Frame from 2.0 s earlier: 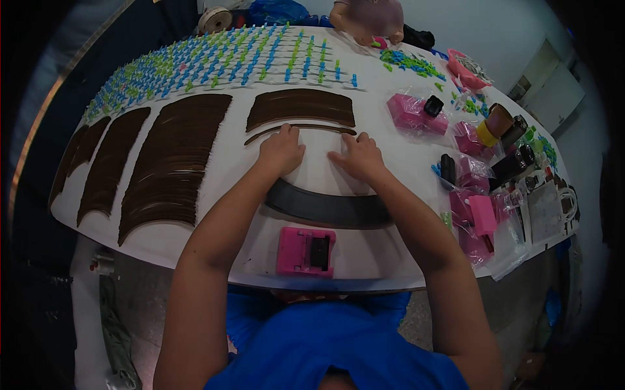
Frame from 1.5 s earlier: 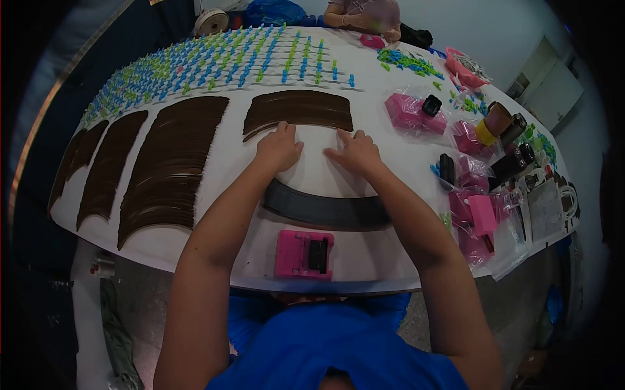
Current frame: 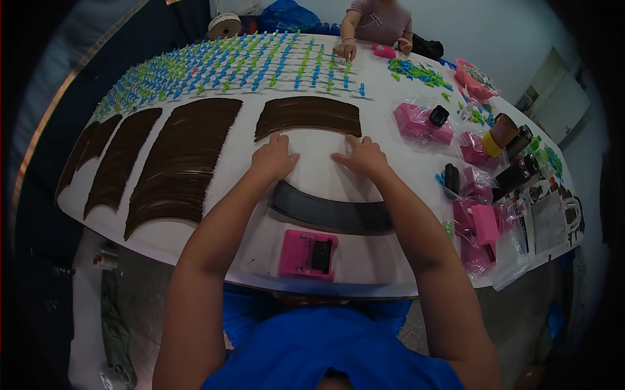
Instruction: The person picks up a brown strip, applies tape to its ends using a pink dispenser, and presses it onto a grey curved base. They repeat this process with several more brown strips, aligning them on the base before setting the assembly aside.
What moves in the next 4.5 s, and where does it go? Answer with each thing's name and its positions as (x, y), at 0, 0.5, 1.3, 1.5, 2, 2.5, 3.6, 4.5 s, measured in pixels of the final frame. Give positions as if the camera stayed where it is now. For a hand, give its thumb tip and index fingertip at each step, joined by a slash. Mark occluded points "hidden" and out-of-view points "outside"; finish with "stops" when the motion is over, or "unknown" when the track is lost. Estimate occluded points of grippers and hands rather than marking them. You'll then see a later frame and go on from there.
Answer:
thin brown curved strip: hidden hidden hidden hidden hidden hidden (251, 202) (265, 176)
small white wiping wad: hidden hidden (264, 164) (256, 186) (266, 203) (264, 205) hidden hidden
left hand: (296, 156)/(282, 142) (289, 158)/(273, 144) (274, 166)/(266, 160) (265, 190)/(259, 181) (269, 211)/(264, 198) (269, 213)/(264, 203) (310, 230)/(307, 227) (297, 238)/(301, 240)
right hand: (333, 158)/(349, 138) (334, 159)/(349, 137) (376, 240)/(380, 215) (377, 240)/(382, 218) (383, 234)/(387, 231) (384, 233)/(387, 232) (351, 236)/(353, 229) (315, 249)/(323, 243)

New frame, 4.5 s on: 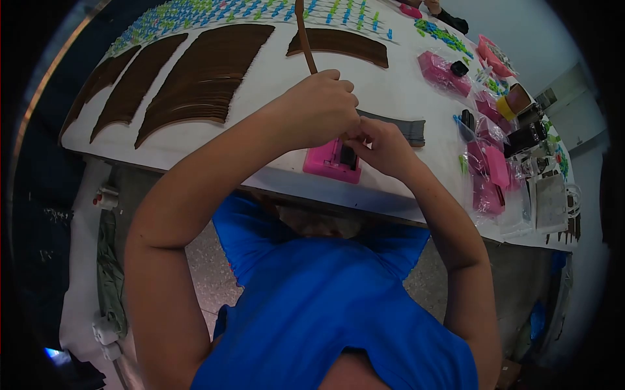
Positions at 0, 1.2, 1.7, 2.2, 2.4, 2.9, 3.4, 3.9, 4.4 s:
thin brown curved strip: (311, 62) (280, 123) (282, 125) (384, 155) (389, 156) (402, 157) (443, 110) (396, 126) (387, 86)
small white wiping wad: hidden (349, 141) (350, 143) (350, 143) (350, 143) (354, 143) (378, 133) (330, 102) (311, 84)
left hand: (335, 122)/(337, 125) (331, 143)/(342, 141) (336, 146)/(343, 143) (335, 144)/(344, 143) (333, 144)/(343, 143) (338, 145)/(349, 144) (366, 146)/(375, 135) (318, 114)/(324, 104) (302, 95)/(309, 88)
right hand: (346, 142)/(355, 137) (375, 154)/(366, 149) (392, 159)/(384, 154) (448, 180)/(447, 174) (450, 181)/(449, 175) (460, 180)/(459, 172) (512, 112)/(512, 99) (483, 155)/(480, 153) (475, 150)/(472, 129)

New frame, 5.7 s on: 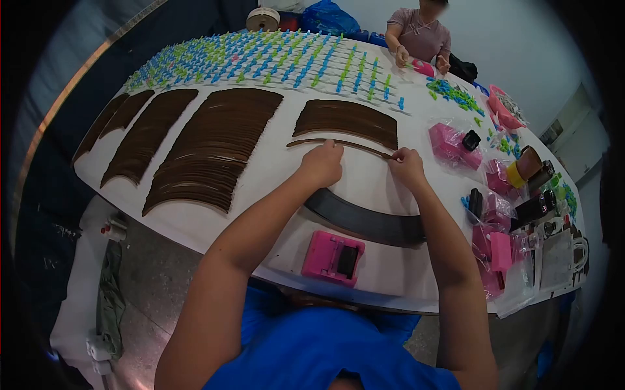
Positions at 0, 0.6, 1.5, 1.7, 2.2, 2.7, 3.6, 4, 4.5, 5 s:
thin brown curved strip: hidden hidden hidden hidden hidden hidden hidden hidden (360, 237) (297, 196)
small white wiping wad: hidden hidden hidden hidden hidden hidden (307, 156) (316, 189) hidden hidden
left hand: (338, 163)/(335, 159) (341, 160)/(335, 147) (342, 157)/(336, 141) (342, 158)/(336, 141) (327, 159)/(316, 145) (324, 159)/(313, 143) (316, 163)/(307, 153) (318, 192)/(313, 188) (353, 233)/(348, 228) (341, 245)/(342, 242)
right hand: (390, 162)/(397, 155) (372, 173)/(385, 160) (370, 170)/(385, 152) (370, 170)/(385, 152) (370, 169)/(385, 151) (370, 170)/(384, 150) (407, 245)/(410, 243) (408, 245)/(411, 242) (403, 243)/(408, 239) (370, 258)/(375, 253)

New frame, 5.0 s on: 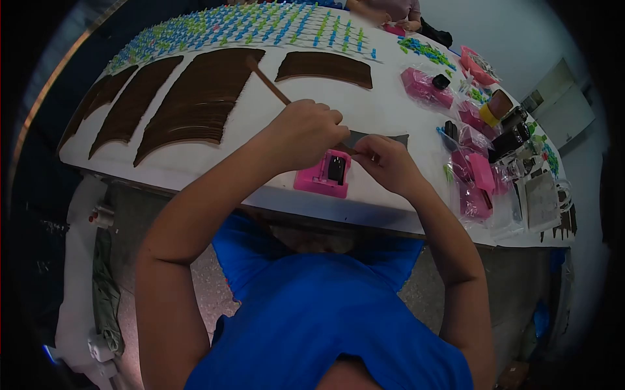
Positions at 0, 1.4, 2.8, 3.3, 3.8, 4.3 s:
thin brown curved strip: (287, 101) (265, 141) (375, 173) (386, 172) (414, 136) (378, 140)
small white wiping wad: hidden hidden (335, 161) (340, 162) (359, 151) (319, 123)
left hand: (329, 139)/(330, 137) (311, 160)/(319, 159) (319, 163)/(330, 161) (325, 164)/(333, 164) (350, 165)/(357, 153) (314, 134)/(318, 126)
right hand: (358, 158)/(361, 152) (353, 170)/(344, 163) (435, 194)/(433, 188) (443, 190)/(442, 183) (485, 123)/(482, 110) (462, 153)/(460, 149)

